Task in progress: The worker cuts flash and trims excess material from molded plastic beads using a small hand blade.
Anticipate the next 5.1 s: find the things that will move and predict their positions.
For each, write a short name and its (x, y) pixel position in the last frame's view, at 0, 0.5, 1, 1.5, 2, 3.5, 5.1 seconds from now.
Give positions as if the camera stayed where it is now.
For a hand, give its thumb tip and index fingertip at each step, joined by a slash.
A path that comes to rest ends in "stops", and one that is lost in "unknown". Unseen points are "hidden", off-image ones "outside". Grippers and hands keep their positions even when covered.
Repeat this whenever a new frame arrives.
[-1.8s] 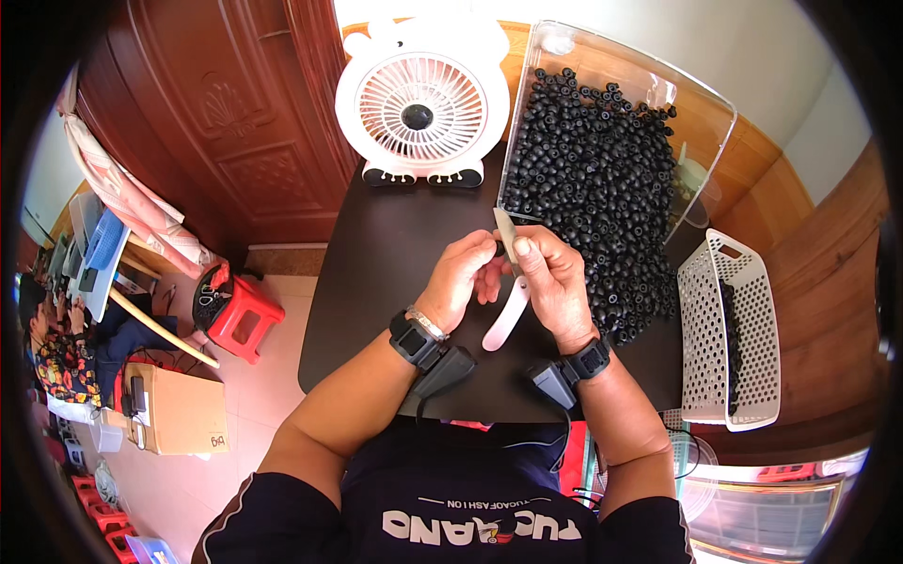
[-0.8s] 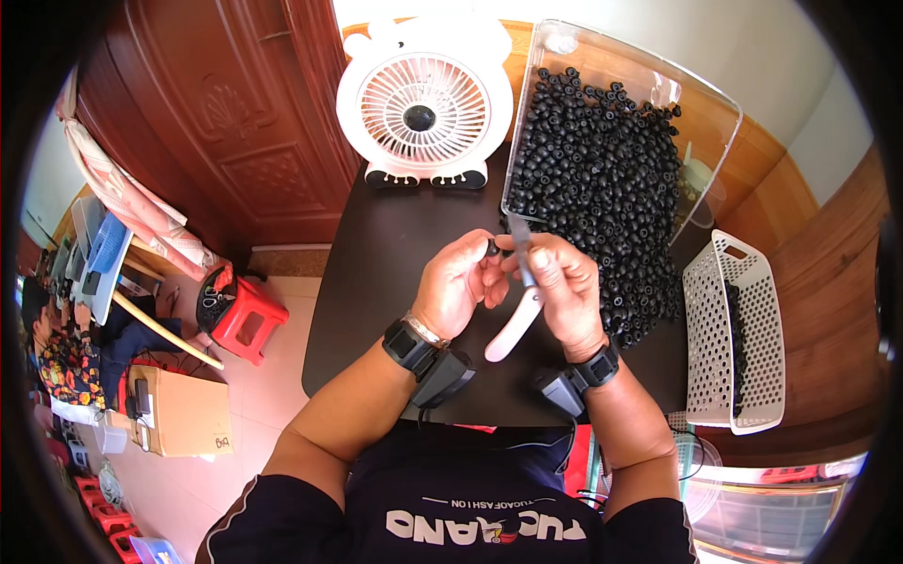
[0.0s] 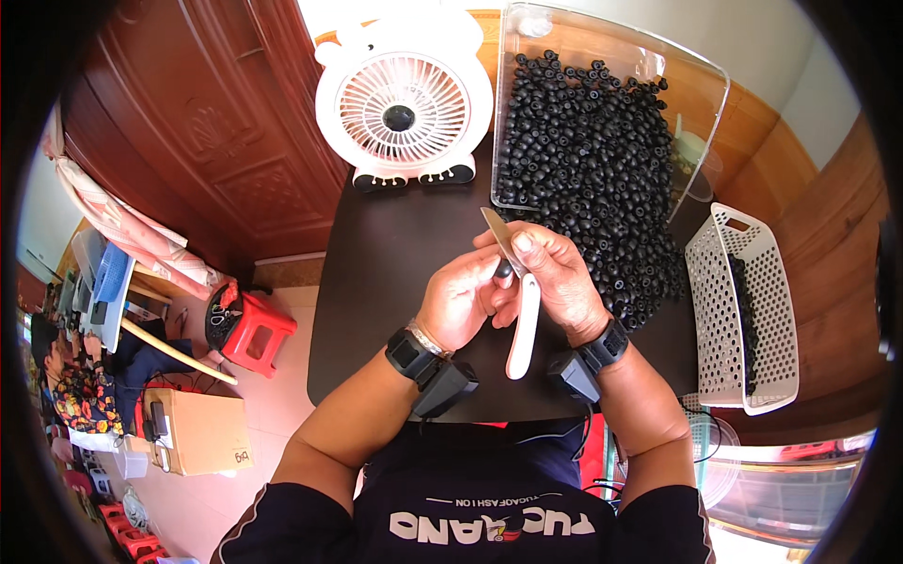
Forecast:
folding knife with white handle: (528, 283) (526, 285) (525, 286) (526, 287) (524, 290) (535, 280) (603, 226)
left hand: (488, 250)/(503, 278) (491, 247)/(506, 275) (494, 247)/(513, 273) (487, 246)/(500, 276) (491, 248)/(505, 275) (477, 245)/(489, 272) (649, 230)/(643, 241)
right hand: (525, 232)/(486, 242) (521, 236)/(488, 242) (519, 238)/(487, 248) (521, 234)/(488, 244) (518, 236)/(486, 246) (536, 233)/(498, 238) (609, 179)/(584, 192)

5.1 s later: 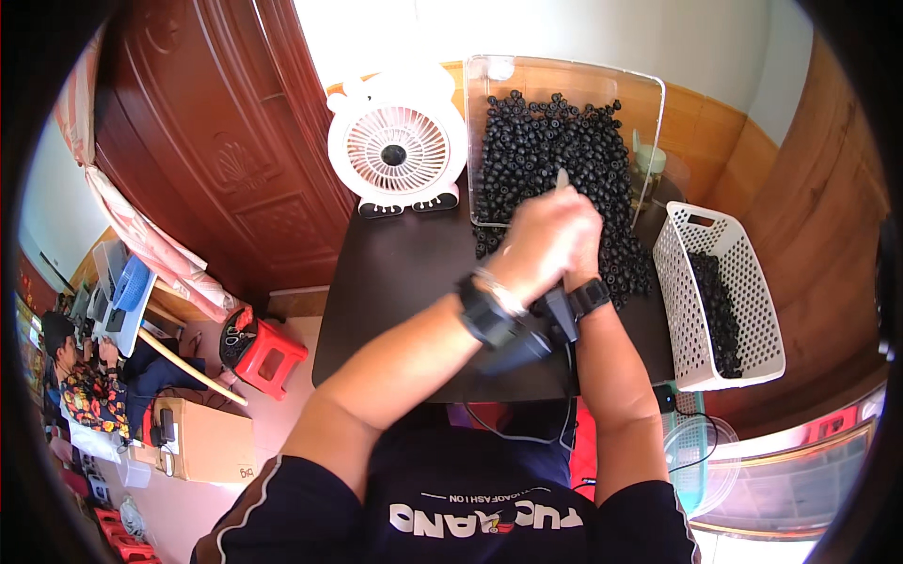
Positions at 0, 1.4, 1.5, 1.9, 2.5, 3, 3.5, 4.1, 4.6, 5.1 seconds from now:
folding knife with white handle: (562, 233) (502, 263) (505, 264) (506, 263) (503, 261) (509, 257) (515, 250) (490, 271) stops
left hand: (580, 219)/(581, 231) (466, 247)/(477, 249) (469, 247)/(480, 250) (462, 246)/(473, 250) (468, 249)/(478, 254) (471, 252)/(486, 251) (459, 241)/(476, 254) (456, 241)/(470, 262) stops
right hand: (562, 191)/(544, 206) (497, 223)/(484, 245) (498, 223)/(485, 245) (502, 221)/(483, 242) (504, 218)/(481, 237) (515, 215)/(491, 227) (518, 210)/(495, 224) (488, 227)/(461, 235) (486, 231)/(463, 244) (485, 231)/(464, 244)

